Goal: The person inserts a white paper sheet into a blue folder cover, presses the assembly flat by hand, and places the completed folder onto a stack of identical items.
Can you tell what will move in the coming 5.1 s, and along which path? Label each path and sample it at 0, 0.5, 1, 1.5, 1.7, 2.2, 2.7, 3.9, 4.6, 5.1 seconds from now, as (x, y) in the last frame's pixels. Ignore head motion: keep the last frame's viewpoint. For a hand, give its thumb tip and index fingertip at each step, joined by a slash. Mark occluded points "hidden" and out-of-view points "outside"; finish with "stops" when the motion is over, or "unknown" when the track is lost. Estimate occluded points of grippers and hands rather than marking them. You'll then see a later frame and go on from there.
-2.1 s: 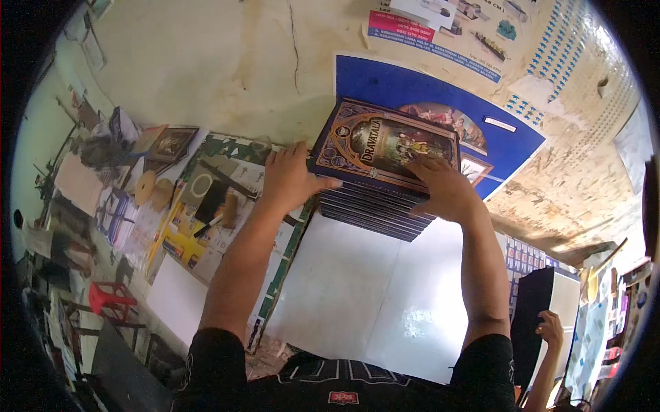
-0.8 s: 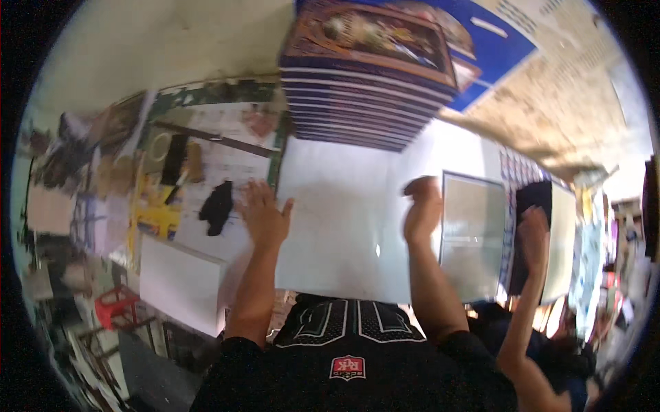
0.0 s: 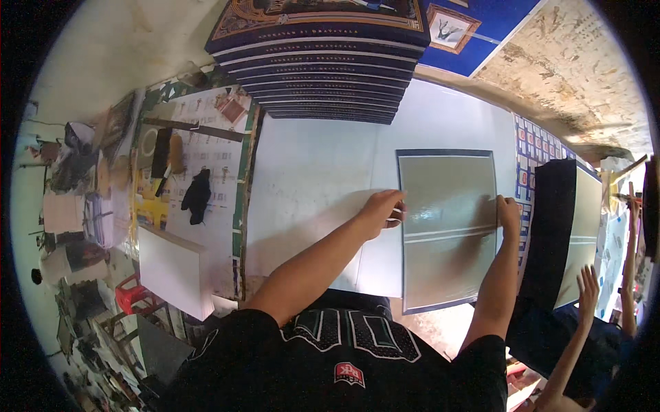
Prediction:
navy folder cover with grey lining: (449, 232) (347, 191) (347, 166) stops
white paper block: (171, 270) (171, 270) (171, 270) (202, 288) (250, 281) (344, 254) (345, 237) (345, 233) (342, 234) (337, 231)
left hand: (403, 189)/(403, 197) (284, 152)/(285, 147) (174, 325)/(166, 322) (173, 315)/(161, 306) (187, 291)/(184, 277) (278, 235)/(276, 229) (288, 220)/(283, 220) (289, 223)/(282, 218) (284, 222)/(277, 218) (281, 216)/(272, 213)
right hand: (501, 195)/(504, 200) (421, 168)/(423, 155) (220, 288)/(194, 270) (227, 307)/(217, 290) (310, 298)/(325, 291) (403, 259)/(413, 244) (408, 231)/(413, 224) (411, 231)/(413, 226) (407, 230)/(410, 226) (404, 221)/(410, 219)

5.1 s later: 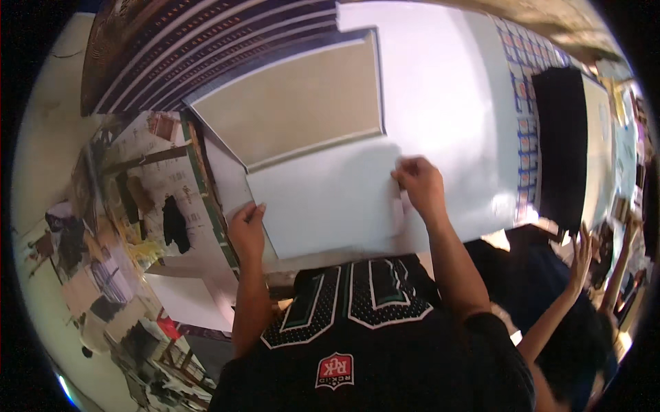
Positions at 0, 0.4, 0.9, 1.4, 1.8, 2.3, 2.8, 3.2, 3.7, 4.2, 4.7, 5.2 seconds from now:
navy folder cover with grey lining: (307, 129) (307, 129) (307, 129) (307, 129) (307, 129) (307, 129) (307, 129) (306, 123) (345, 157) (362, 183) (372, 168) (359, 185)
white paper block: (325, 201) (329, 191) (329, 190) (325, 190) (324, 189) (325, 191) (330, 197) (330, 197) (322, 207) (311, 217) (315, 213) (316, 210)
left hand: (262, 205)/(253, 204) (261, 194)/(249, 181) (264, 189)/(249, 175) (262, 196)/(242, 179) (251, 205)/(231, 192) (249, 200)/(234, 188) (331, 204)/(313, 176) (338, 212)/(322, 182) (303, 247)/(301, 222) (287, 244)/(289, 221) stops
right hand: (396, 169)/(403, 163) (396, 156)/(403, 144) (401, 152)/(407, 139) (396, 153)/(402, 143) (394, 170)/(397, 159) (392, 164)/(394, 153) (346, 194)/(341, 173) (364, 47)/(380, 20) (442, 139)/(447, 122) (487, 174)/(430, 142) (420, 115)/(385, 127) (417, 129)/(375, 134)

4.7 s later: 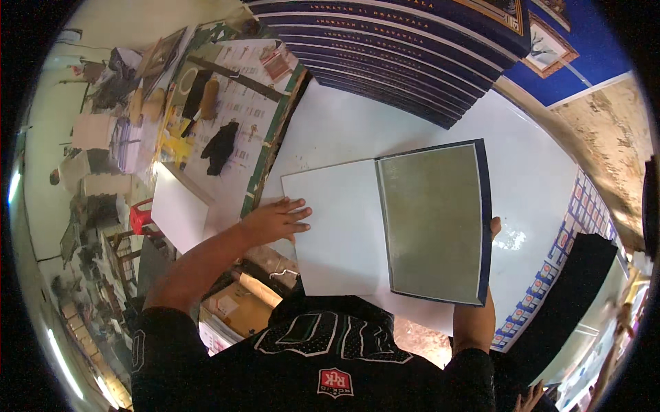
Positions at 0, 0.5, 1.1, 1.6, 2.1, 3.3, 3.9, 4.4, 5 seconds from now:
navy folder cover with grey lining: (412, 225) (402, 228) (355, 225) (362, 225) (357, 229) (360, 226) (367, 231) (360, 223) (360, 223)
black cloth: (220, 147) (220, 147) (220, 147) (220, 147) (220, 147) (220, 147) (220, 147) (213, 151) (418, 269)
left hand: (290, 238)/(306, 223) (294, 236)/(310, 220) (308, 217)/(311, 194) (324, 230)/(318, 195) (310, 196)/(303, 165) (350, 188)/(358, 158) (357, 183)/(363, 152) (246, 133)/(237, 123) (331, 234)/(338, 201)
right hand: (478, 209)/(443, 200) (472, 218)/(435, 200) (320, 234)/(346, 196) (325, 230)/(350, 198) (333, 224)/(355, 202) (383, 242)/(414, 224) (276, 283)/(288, 263) (283, 266)/(291, 271) (418, 260)/(433, 251)

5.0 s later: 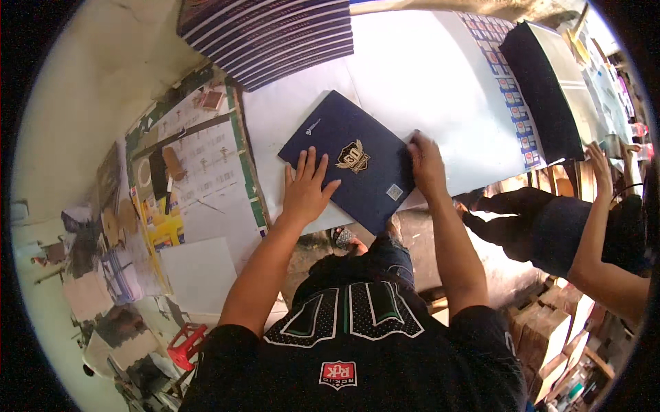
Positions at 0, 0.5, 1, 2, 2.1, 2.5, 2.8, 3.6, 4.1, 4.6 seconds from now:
navy folder cover with grey lining: (351, 160) (351, 160) (351, 160) (344, 143) (362, 134) (332, 165) (316, 165) (316, 173) (298, 159) (279, 187)
black cloth: (417, 142) (382, 190) (368, 221) (437, 132) stops
left hand: (337, 181)/(322, 155) (333, 183)/(321, 156) (334, 187)/(323, 159) (377, 219)/(391, 209) (356, 195)/(367, 181) (280, 193)/(293, 182) (241, 196)/(253, 190) (238, 171)/(250, 176) (232, 179)/(244, 176) (178, 229)/(174, 188)
right hand: (412, 144)/(416, 130) (378, 210)/(379, 188) (377, 238)/(365, 228) (359, 171)/(338, 140) (374, 133)/(360, 94) (383, 182)/(378, 133) (382, 160)/(380, 114) (362, 148)/(360, 122) (356, 172)/(366, 111) (372, 189)/(370, 168)

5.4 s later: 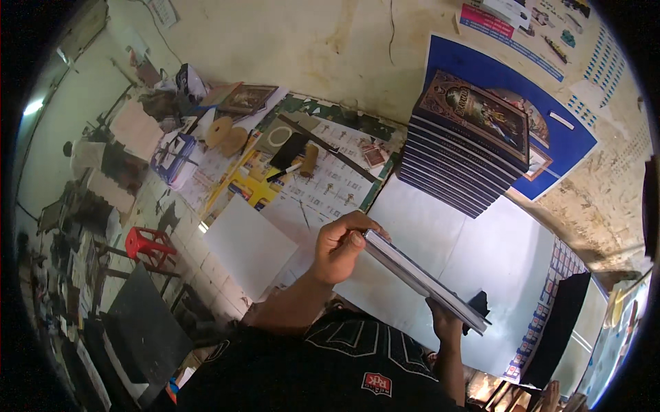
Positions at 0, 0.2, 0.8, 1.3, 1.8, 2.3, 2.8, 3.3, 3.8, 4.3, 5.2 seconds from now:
navy folder cover with grey lining: (421, 280) (425, 267) (486, 183) (496, 110) (473, 113) stops
black cloth: (477, 307) (477, 307) (477, 307) (477, 307) (477, 307) (419, 284) (306, 190) stops
navy folder cover with grey lining: (581, 335) (581, 335) (581, 335) (581, 335) (581, 335) (581, 335) (581, 335) (581, 335) (581, 335) (493, 333) (425, 256)
left hand: (357, 236)/(374, 225) (369, 218)/(380, 207) (350, 193)/(359, 190) (339, 235)/(346, 230) (337, 267)/(343, 262) (389, 267)/(395, 276) (311, 183)/(300, 175) (278, 222)/(276, 210) (371, 281)/(376, 272) (473, 309)/(469, 302) (387, 205)/(387, 207)
right hand: (430, 296)/(433, 290) (430, 300)/(438, 285) (532, 212)/(536, 203) (497, 120)/(496, 113) (508, 183)/(499, 185) (423, 276)/(424, 263) (403, 281)/(407, 282) (390, 284)/(393, 282) (434, 275)/(442, 271) (540, 319)/(536, 325) (473, 258)/(473, 258)

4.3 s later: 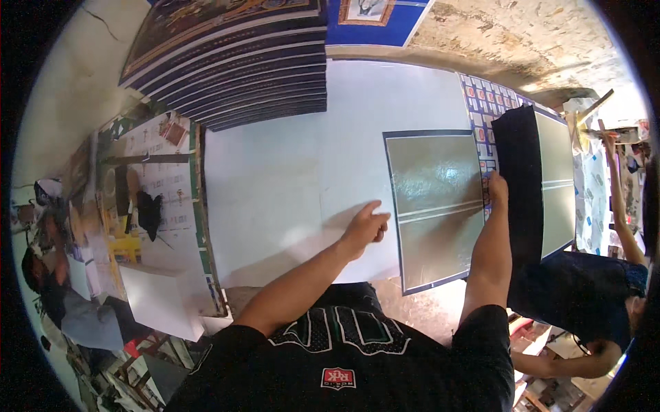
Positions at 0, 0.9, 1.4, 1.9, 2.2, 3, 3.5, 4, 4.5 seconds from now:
navy folder cover with grey lining: (438, 209) (283, 200) (287, 183) stops
white paper block: (158, 301) (158, 301) (158, 301) (158, 301) (158, 301) (306, 250) (302, 246) stops
left hand: (388, 213)/(382, 201) (213, 173)/(217, 173) (137, 321)/(131, 317) (147, 354)/(144, 352) (140, 345)/(136, 340) (243, 251)/(239, 247) (242, 245)/(239, 245) (243, 248)/(238, 246) (240, 244)/(233, 242)
right hand: (488, 168)/(487, 175) (354, 154)/(356, 152) (324, 216)/(323, 208) (216, 321)/(197, 320) (190, 328)/(177, 328) (363, 227)/(367, 221) (361, 222)/(365, 217) stops

